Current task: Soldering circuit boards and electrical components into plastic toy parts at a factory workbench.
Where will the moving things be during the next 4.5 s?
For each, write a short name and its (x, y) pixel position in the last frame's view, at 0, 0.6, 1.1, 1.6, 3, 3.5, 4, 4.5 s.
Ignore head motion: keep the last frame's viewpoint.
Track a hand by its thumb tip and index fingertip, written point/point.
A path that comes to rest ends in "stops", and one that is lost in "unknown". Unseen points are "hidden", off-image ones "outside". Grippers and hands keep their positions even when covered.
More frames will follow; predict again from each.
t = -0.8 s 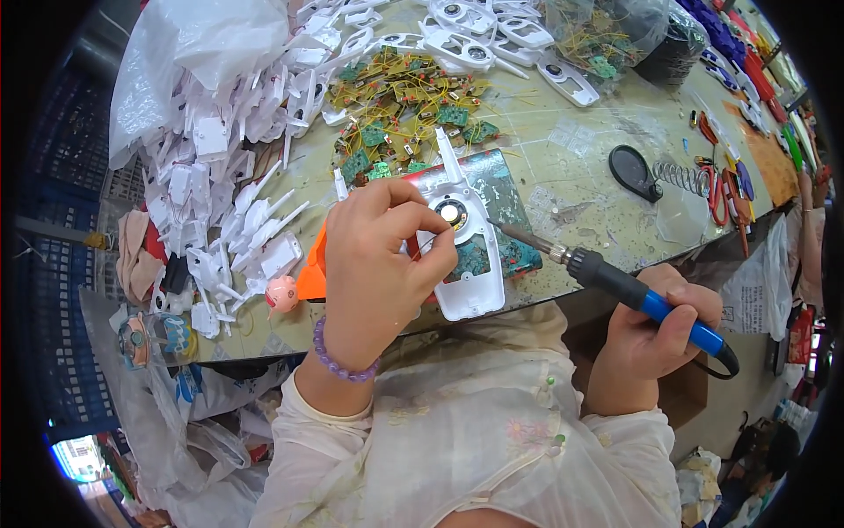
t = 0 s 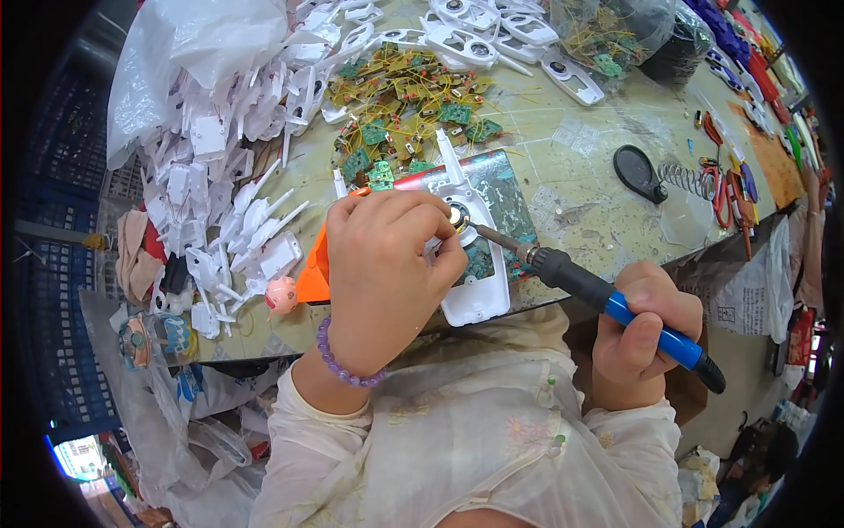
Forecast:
blue and black soldering iron: (593, 290) (584, 311) (684, 280) (740, 212) (695, 193) stops
white toy walkie-talkie front shell with speaker: (471, 244) (471, 244) (471, 244) (471, 244) (385, 289) (400, 285) (357, 347) (318, 389)
white toy back shell with wired circuit board: (340, 186) (340, 186) (340, 186) (380, 263) (382, 311) (379, 324) (348, 300) (300, 383)
left hand: (441, 238)/(437, 239) (447, 238)/(439, 242) (446, 234)/(439, 237) (412, 298)/(391, 264) (404, 364)/(412, 320) (386, 360)/(407, 309) (373, 338)/(368, 305) (322, 408)/(314, 377)
right hand: (623, 324)/(633, 296) (584, 331)/(605, 320) (725, 325)/(722, 305) (773, 208)/(762, 210) (419, 356)/(428, 345) (436, 352)/(433, 343) (433, 375)/(416, 383) (387, 419)/(359, 417)

